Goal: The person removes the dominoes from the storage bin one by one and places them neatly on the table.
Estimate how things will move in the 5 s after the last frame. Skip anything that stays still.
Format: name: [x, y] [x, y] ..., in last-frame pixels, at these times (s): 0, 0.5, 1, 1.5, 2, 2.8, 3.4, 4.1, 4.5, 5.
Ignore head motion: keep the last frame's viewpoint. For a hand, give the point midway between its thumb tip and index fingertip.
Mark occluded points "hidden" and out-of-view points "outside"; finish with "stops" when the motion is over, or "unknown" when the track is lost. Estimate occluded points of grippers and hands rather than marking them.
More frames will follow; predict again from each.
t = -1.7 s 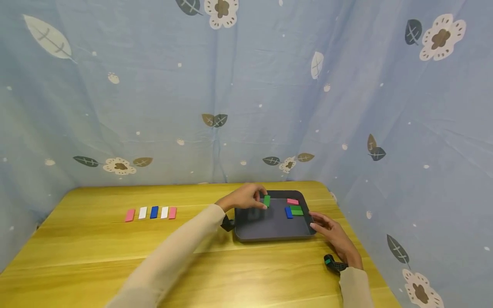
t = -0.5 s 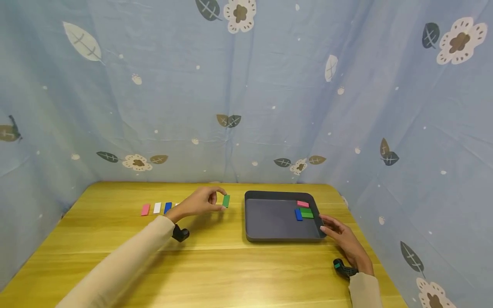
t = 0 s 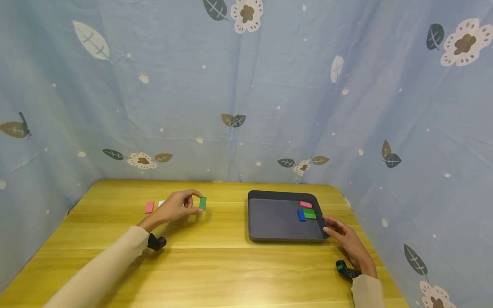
dark green domino: [203, 203] [183, 208] [166, 216] [151, 221] [146, 222] stops
left hand: [200, 205] [181, 210] [163, 216] [149, 221] [143, 222] [153, 214] [191, 201] [241, 198] [261, 198] [285, 208]

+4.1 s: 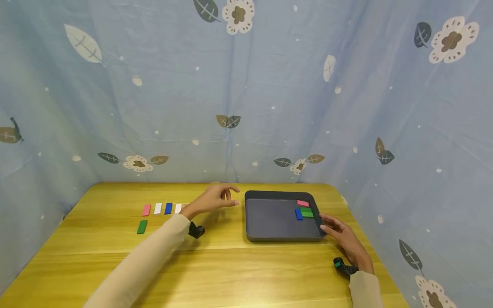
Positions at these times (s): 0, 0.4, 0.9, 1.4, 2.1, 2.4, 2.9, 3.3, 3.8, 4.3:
left hand: [237, 198] [257, 197] [281, 207] [291, 207] [294, 209] [297, 215] [299, 219] [298, 217] [296, 213] [288, 210]

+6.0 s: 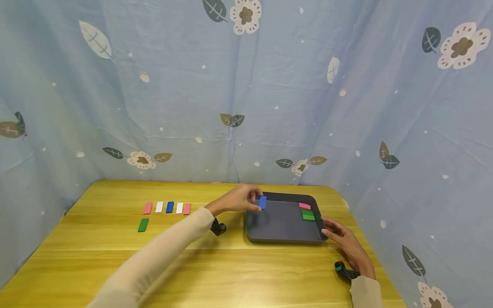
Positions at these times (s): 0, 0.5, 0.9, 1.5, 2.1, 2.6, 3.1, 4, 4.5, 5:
blue domino: [263, 203] [247, 203] [234, 205] [211, 212] [190, 215] [175, 221] [163, 222] [155, 223] stops
left hand: [260, 204] [244, 205] [232, 207] [208, 213] [186, 217] [171, 222] [159, 224] [151, 224] [152, 223] [166, 211]

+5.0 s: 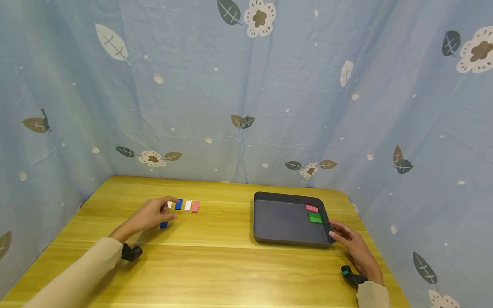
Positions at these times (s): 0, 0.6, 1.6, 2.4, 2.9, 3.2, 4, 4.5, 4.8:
left hand: [176, 210] [213, 200] [265, 201] [291, 202] [297, 205] [301, 207] [310, 218] [311, 222] [310, 225]

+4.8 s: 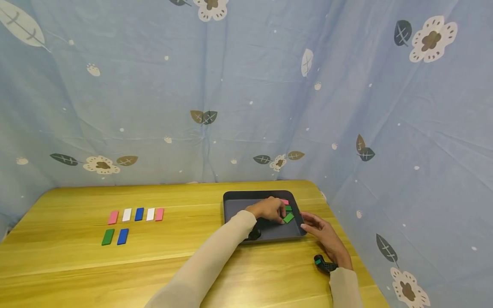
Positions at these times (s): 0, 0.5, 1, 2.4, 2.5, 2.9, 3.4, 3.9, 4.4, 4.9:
light green domino: [288, 218] [289, 219] [289, 219] [270, 204] [268, 204] [259, 204] [247, 204] [228, 204] [213, 204] [197, 209]
left hand: [283, 221] [288, 219] [286, 220] [269, 206] [266, 206] [257, 206] [245, 206] [226, 206] [211, 206] [194, 211]

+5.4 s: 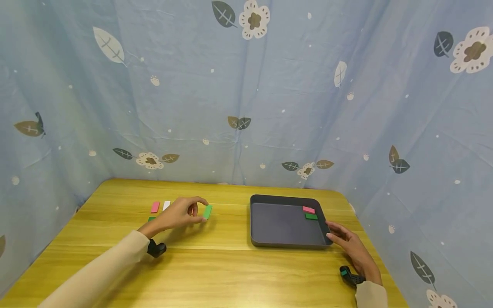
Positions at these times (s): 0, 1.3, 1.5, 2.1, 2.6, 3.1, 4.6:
light green domino: [207, 212] [178, 221] [176, 221] [173, 224] stops
left hand: [205, 214] [175, 222] [172, 222] [171, 224] [171, 225] [177, 214] [253, 199]

